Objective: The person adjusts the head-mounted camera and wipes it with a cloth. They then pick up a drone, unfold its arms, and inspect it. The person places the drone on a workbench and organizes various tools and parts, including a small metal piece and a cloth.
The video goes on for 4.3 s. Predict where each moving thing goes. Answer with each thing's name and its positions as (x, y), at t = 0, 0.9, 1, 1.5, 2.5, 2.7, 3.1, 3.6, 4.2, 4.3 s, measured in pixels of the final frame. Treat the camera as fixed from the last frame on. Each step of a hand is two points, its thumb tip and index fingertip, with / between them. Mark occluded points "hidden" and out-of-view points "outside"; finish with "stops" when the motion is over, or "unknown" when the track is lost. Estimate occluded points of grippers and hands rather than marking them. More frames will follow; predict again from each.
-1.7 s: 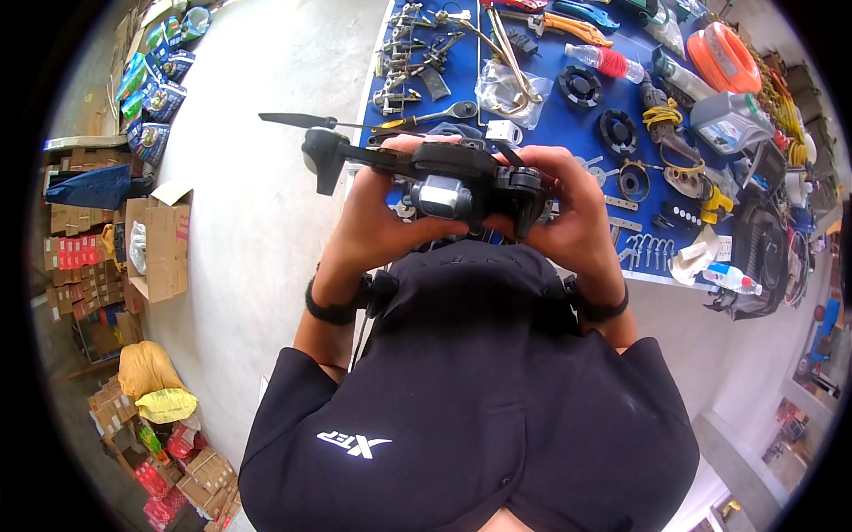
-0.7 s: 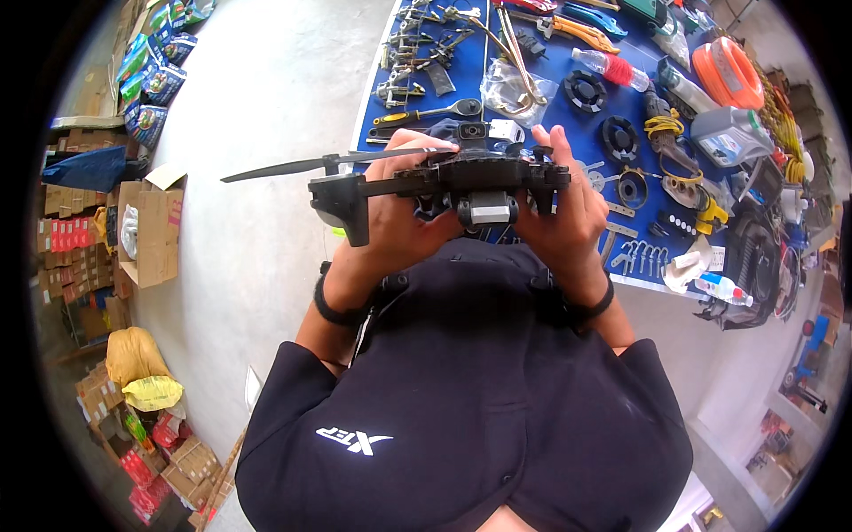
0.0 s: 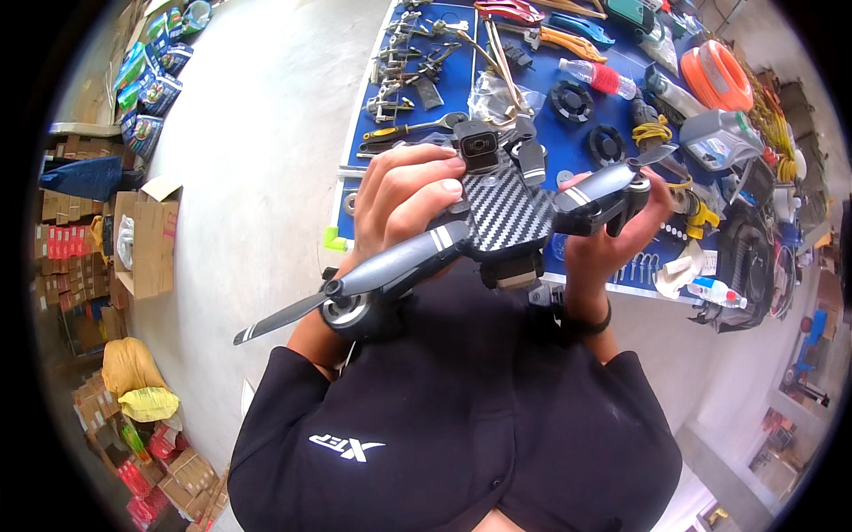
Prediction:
black carbon-pattern folding drone: (495, 193) (482, 187) (480, 188) (470, 172) (461, 182) (472, 177) (484, 158) (479, 166) (462, 165) (462, 166)
left hand: (475, 205)/(456, 182) (457, 208)/(460, 210) (457, 207)/(463, 213) (463, 201)/(474, 179) (450, 202)/(458, 200) (441, 200)/(445, 181) (427, 190)/(427, 142) (431, 191)/(426, 150) (434, 176)/(369, 112) (432, 174)/(367, 110)
right hand: (586, 188)/(628, 155) (623, 234)/(624, 173) (621, 229)/(623, 162) (551, 205)/(582, 147) (552, 226)/(583, 170) (558, 201)/(583, 150) (559, 177)/(573, 144) (559, 186)/(576, 145) (527, 214)/(567, 173) (527, 214)/(567, 173)

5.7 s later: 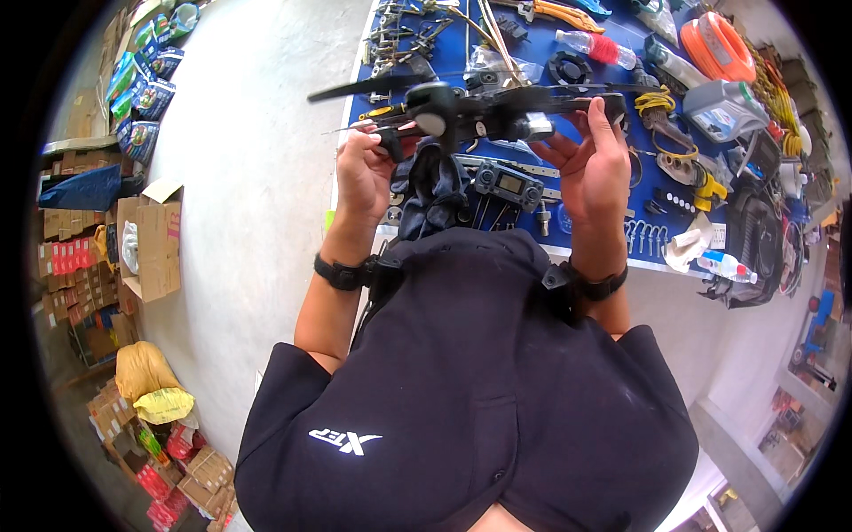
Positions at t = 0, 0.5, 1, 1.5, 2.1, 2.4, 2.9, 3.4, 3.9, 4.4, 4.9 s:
black carbon-pattern folding drone: (482, 112) (493, 113) (474, 97) (407, 147) (445, 186) (436, 189) (441, 174) (444, 167) (436, 160) (424, 150) (411, 140)
left hand: (371, 137)/(377, 122) (360, 130)/(392, 111) (369, 109)/(419, 107) (333, 120)/(444, 107) (394, 150)/(468, 160) (373, 139)/(475, 153) (384, 137)/(469, 157) (437, 181)/(458, 157) (430, 173)/(449, 146) (411, 158)/(442, 145) (386, 146)/(404, 132)
right hand: (599, 103)/(579, 99) (599, 104)/(574, 100) (597, 106)/(571, 91) (533, 188)/(515, 149) (496, 184)/(500, 89) (591, 147)/(525, 81) (572, 78)/(525, 59) (556, 74)/(512, 63) (560, 85)/(519, 81) (557, 90)/(517, 91) (547, 94)/(513, 99)

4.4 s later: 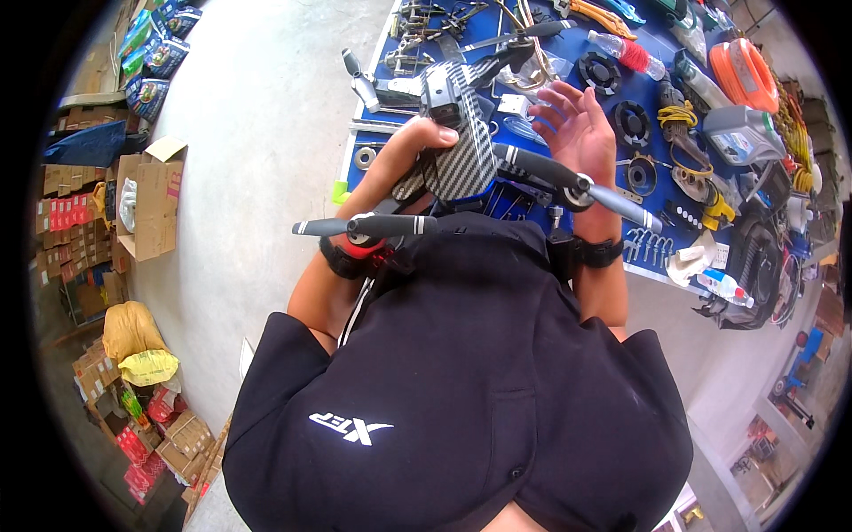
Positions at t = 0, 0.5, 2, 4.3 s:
black carbon-pattern folding drone: (453, 129) (440, 117) (393, 99) (392, 100)
left hand: (440, 136)/(470, 126) (414, 119)/(433, 109) (375, 81)/(407, 79) (372, 85)/(404, 83)
right hand: (593, 90)/(553, 84) (583, 92)/(548, 91) (544, 127)/(530, 122) unknown

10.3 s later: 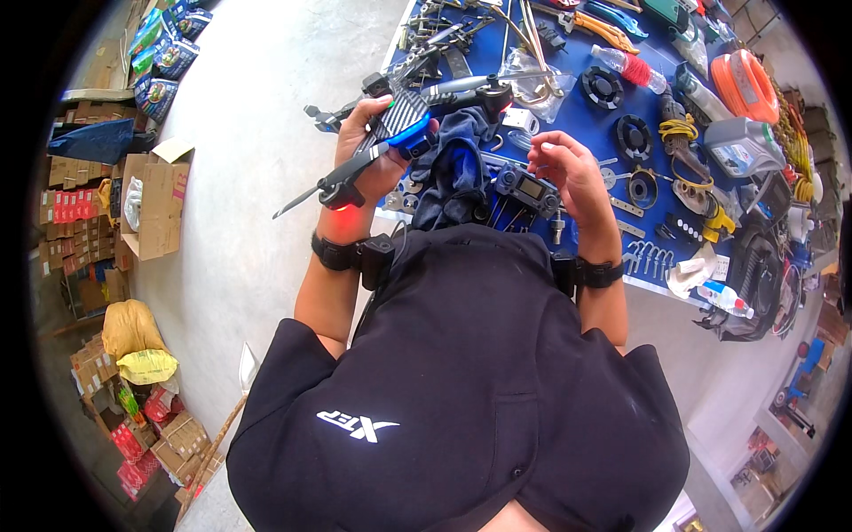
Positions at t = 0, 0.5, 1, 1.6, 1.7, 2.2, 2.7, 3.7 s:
black carbon-pattern folding drone: (399, 114) (400, 112) (405, 113) (371, 125) (359, 121) (370, 91) (410, 112) (510, 177)
left hand: (380, 96)/(413, 96) (383, 96)/(416, 94) (389, 99)/(417, 98) (350, 106)/(385, 104) (341, 106)/(375, 104) (365, 87)/(387, 96) (416, 119)/(410, 102) (519, 190)/(512, 162)
right hand: (546, 145)/(533, 142) (544, 147)/(532, 144) (542, 147)/(530, 145) (510, 139)/(497, 139) (502, 138)/(490, 138) (487, 148)/(479, 145) (490, 162)/(506, 150) (574, 197)/(572, 174)

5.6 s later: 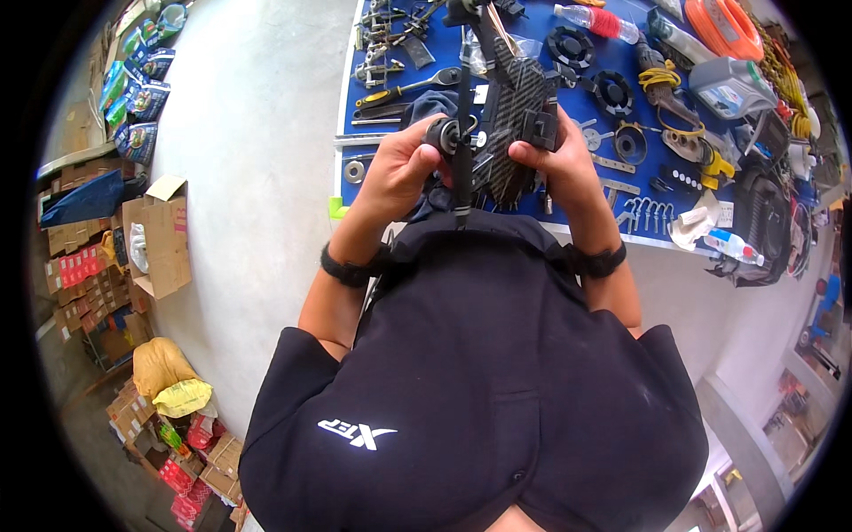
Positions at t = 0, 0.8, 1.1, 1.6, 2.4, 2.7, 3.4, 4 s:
black carbon-pattern folding drone: (513, 126) (499, 131) (496, 141) (506, 116) (513, 130) (488, 131) (481, 175) (466, 166)
left hand: (445, 154)/(466, 140) (428, 122)/(381, 22) (448, 161)/(399, 40) (463, 130)/(443, 77) (401, 89)/(437, 71) (426, 115)/(460, 97) (434, 150)/(458, 125) (414, 150)/(437, 128)
right hand: (512, 144)/(519, 102) (495, 163)/(505, 108) (493, 172)/(503, 118) (507, 139)/(519, 95) (512, 159)/(536, 110) (494, 163)/(511, 111) (569, 135)/(578, 108) (529, 167)/(527, 149)

